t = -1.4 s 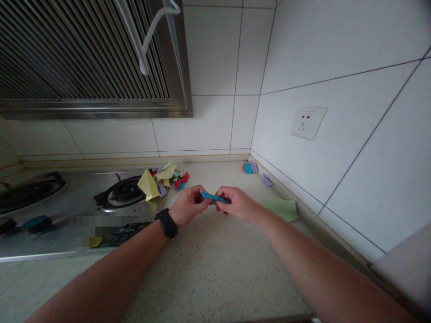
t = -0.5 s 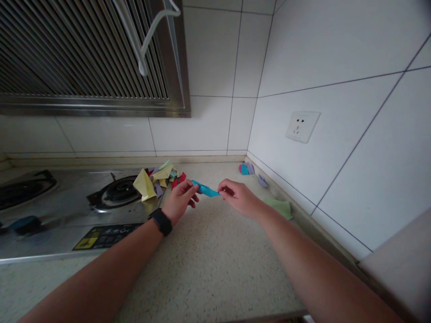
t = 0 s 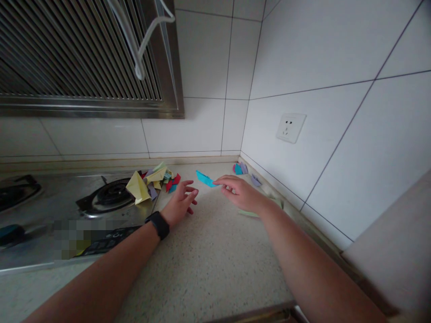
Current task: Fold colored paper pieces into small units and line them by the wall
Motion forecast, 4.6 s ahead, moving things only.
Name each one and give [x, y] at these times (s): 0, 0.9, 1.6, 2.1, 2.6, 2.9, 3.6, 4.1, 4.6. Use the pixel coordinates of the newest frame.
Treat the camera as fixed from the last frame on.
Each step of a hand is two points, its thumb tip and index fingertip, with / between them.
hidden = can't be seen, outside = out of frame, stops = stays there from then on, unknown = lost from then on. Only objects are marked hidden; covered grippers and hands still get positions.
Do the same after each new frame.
blue folded paper boat: [206, 179] [251, 181] stops
left hand: [198, 190]/[194, 182] [209, 213]/[211, 217] [209, 213]/[211, 217] [209, 213]/[211, 217] [209, 209]/[211, 217] [209, 209]/[211, 217] [209, 210]/[212, 217] [209, 211]/[212, 218] [200, 209]/[199, 213]
right hand: [223, 189]/[212, 185] [250, 191]/[253, 187] [250, 193]/[254, 188] [247, 194]/[255, 195] [248, 196]/[252, 189] [245, 192]/[253, 190] [247, 192]/[256, 189] [248, 189]/[255, 186] [203, 225]/[196, 207]

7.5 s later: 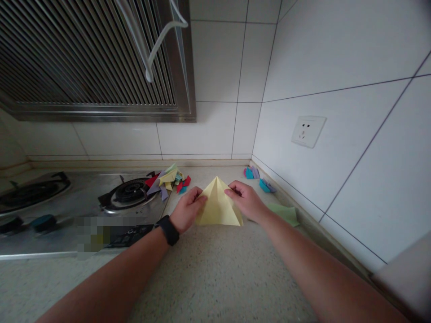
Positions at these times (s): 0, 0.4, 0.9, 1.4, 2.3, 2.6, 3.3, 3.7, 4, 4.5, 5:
yellow paper airplane: [218, 204] [217, 203] [216, 209] [216, 206] [216, 196] [217, 198] [211, 190] [214, 193] [216, 196] [217, 192] [217, 191]
left hand: [207, 197]/[205, 201] [207, 195]/[206, 200] [212, 199]/[212, 202] [210, 198]/[210, 202] [205, 194]/[204, 196] [206, 195]/[205, 197] [205, 193]/[206, 192] [211, 203]/[209, 188] [212, 209]/[212, 192] [212, 205]/[211, 194] [213, 210]/[213, 194]
right hand: [226, 191]/[228, 195] [227, 190]/[228, 197] [220, 199]/[224, 204] [220, 199]/[223, 204] [230, 189]/[232, 194] [234, 184]/[235, 191] [227, 196]/[225, 196] [229, 200]/[224, 198] [229, 205]/[224, 201] [231, 191]/[232, 187] [231, 192]/[232, 179]

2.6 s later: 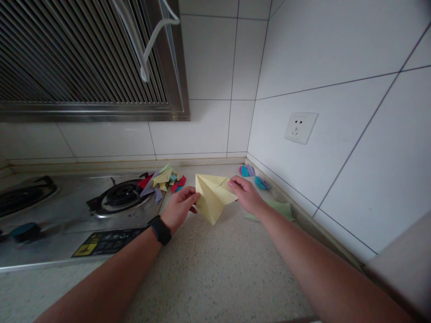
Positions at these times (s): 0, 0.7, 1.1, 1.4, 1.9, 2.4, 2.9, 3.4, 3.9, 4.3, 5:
yellow paper airplane: [213, 197] [207, 189] [209, 193] [212, 196] [212, 193] [212, 192] [209, 186] [214, 194] [216, 198] [217, 189] [252, 161]
left hand: [201, 194]/[201, 196] [200, 193]/[201, 192] [207, 202]/[205, 187] [207, 209]/[207, 192] [208, 205]/[206, 194] [209, 209]/[209, 193] [206, 198]/[198, 184] [209, 206]/[208, 191] [210, 207]/[213, 198] [203, 193]/[204, 195] [208, 206]/[211, 205]
right hand: [229, 183]/[230, 189] [223, 195]/[220, 195] [224, 199]/[220, 197] [225, 204]/[220, 200] [226, 190]/[228, 186] [226, 190]/[227, 177] [227, 186]/[230, 176] [226, 191]/[225, 177] [226, 191]/[223, 184] [230, 183]/[227, 182] [263, 165]/[260, 163]

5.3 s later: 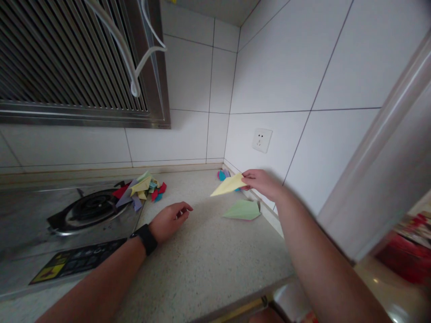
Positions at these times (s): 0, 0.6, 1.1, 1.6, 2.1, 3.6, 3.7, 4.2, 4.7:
yellow paper airplane: [230, 185] [243, 208] [242, 207] [247, 208] stops
yellow paper airplane: [141, 185] [141, 185] [141, 185] [141, 185] [141, 185] [143, 185] [143, 184] [166, 182] [188, 190]
left hand: [189, 212]/[193, 211] [190, 220]/[193, 220] [191, 223]/[194, 222] [191, 223]/[194, 223] [191, 222]/[194, 224] [142, 196]/[144, 191] [142, 196]/[144, 190] [156, 190]/[159, 186] [178, 198]/[179, 193]
right hand: [241, 180]/[239, 179] [259, 201]/[254, 198] [258, 202]/[255, 200] [239, 209]/[234, 210] [238, 209]/[236, 211] [195, 219]/[189, 219] [195, 219]/[190, 219] [195, 219]/[189, 219] [205, 189]/[203, 185]

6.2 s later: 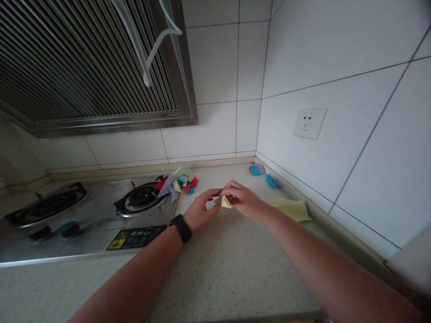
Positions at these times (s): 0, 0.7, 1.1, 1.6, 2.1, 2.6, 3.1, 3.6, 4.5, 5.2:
yellow paper airplane: [225, 201] [222, 195] [219, 198] [220, 198] [218, 197] [218, 196] [219, 196] [217, 193] [218, 196] [219, 184]
left hand: [221, 205]/[226, 192] [218, 200]/[218, 194] [220, 201]/[219, 201] [219, 200]/[216, 203] [218, 197]/[217, 198] [216, 194]/[216, 196] [217, 197]/[217, 199] [212, 191]/[211, 195] [206, 188]/[208, 193] [211, 196]/[211, 186]
right hand: [226, 199]/[219, 198] [231, 183]/[220, 190] [222, 198]/[223, 199] [222, 197]/[225, 202] [220, 205]/[222, 201] [221, 206]/[218, 198] [219, 206]/[218, 201] [225, 191]/[231, 195] [229, 186]/[230, 191] [228, 192]/[223, 191]

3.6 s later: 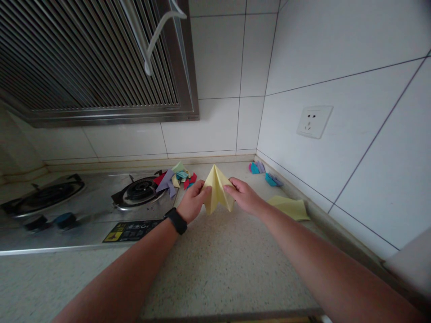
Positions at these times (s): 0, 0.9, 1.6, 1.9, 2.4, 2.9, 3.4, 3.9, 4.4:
yellow paper airplane: [217, 189] [217, 192] [219, 181] [217, 184] [219, 186] [215, 188] [215, 185] [214, 182] [215, 181]
left hand: [211, 187]/[211, 191] [206, 183]/[208, 189] [210, 192]/[211, 182] [207, 189]/[214, 183] [223, 200]/[223, 191] [216, 193]/[216, 194] [218, 196]/[219, 194] [216, 194]/[217, 195] [216, 196]/[216, 190]
right hand: [224, 187]/[230, 192] [229, 182]/[230, 188] [228, 189]/[222, 187] [229, 190]/[223, 190] [231, 187]/[225, 187] [231, 191]/[220, 189] [231, 190]/[219, 184] [230, 191]/[220, 182] [232, 190]/[225, 183]

